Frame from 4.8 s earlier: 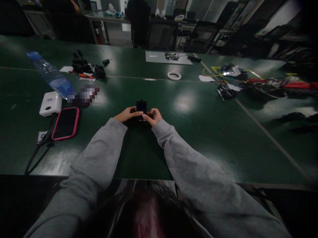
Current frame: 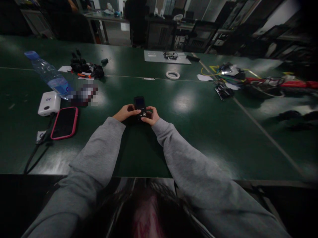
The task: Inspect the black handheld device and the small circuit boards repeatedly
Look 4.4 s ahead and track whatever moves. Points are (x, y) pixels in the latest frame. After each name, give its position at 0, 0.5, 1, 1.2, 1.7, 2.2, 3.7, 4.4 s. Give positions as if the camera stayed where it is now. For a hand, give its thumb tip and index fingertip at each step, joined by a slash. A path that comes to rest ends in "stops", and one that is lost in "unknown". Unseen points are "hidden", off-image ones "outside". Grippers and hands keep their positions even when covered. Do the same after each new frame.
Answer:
black handheld device casing: (141, 107) (139, 103) (141, 103) (142, 103) (144, 105) (140, 110) (148, 104) (147, 101)
small green circuit board with screen: hidden hidden hidden hidden hidden (140, 106) hidden (131, 107)
left hand: (140, 111)/(136, 110) (140, 108)/(133, 107) (143, 107)/(134, 106) (144, 106)/(139, 107) (146, 107)/(144, 106) (132, 97)/(144, 105) unknown
right hand: (141, 118)/(147, 110) (144, 115)/(148, 112) (146, 112)/(147, 111) (151, 106)/(151, 107) (146, 109)/(151, 104) (141, 114)/(144, 106) (145, 111)/(155, 97) (147, 111)/(157, 99)

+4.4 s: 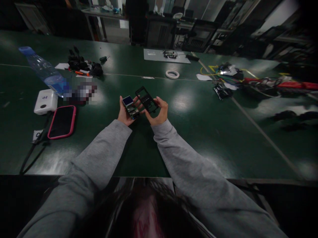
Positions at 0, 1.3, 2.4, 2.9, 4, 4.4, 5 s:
black handheld device casing: (147, 100) (147, 103) (143, 110) (145, 110) hidden (244, 114) (244, 114)
left hand: (121, 96)/(139, 95) (121, 95)/(138, 95) (113, 96)/(127, 94) (113, 96)/(128, 94) (114, 95)/(129, 93) (115, 94)/(130, 94) (116, 93)/(135, 94)
right hand: (146, 111)/(157, 98) (147, 111)/(153, 102) (154, 105)/(154, 106) (160, 105)/(159, 105) unknown

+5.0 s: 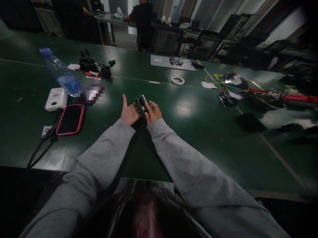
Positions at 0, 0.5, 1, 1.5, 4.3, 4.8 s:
small green circuit board with screen: (141, 105) (151, 107) (157, 108) (153, 112) hidden hidden
left hand: (125, 95)/(143, 97) (132, 94)/(150, 98) (136, 95)/(147, 101) (133, 98)/(136, 103) stops
right hand: (145, 113)/(144, 103) (146, 114)/(153, 103) (149, 112)/(156, 105) (147, 116)/(149, 107) unknown

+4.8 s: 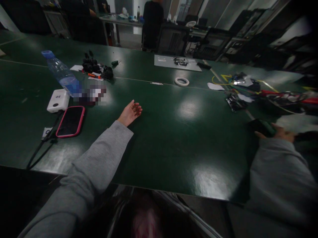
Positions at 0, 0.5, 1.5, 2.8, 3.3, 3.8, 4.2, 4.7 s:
black handheld device casing: hidden hidden (151, 112) (151, 112) (152, 112) (152, 111) (160, 110) (142, 112)
left hand: (134, 100)/(137, 105) (136, 101)/(139, 105) (149, 119)/(146, 114) (150, 119)/(147, 113) (149, 118)/(147, 114) (150, 117)/(148, 114) (155, 112)/(151, 106) (133, 101)/(147, 107)

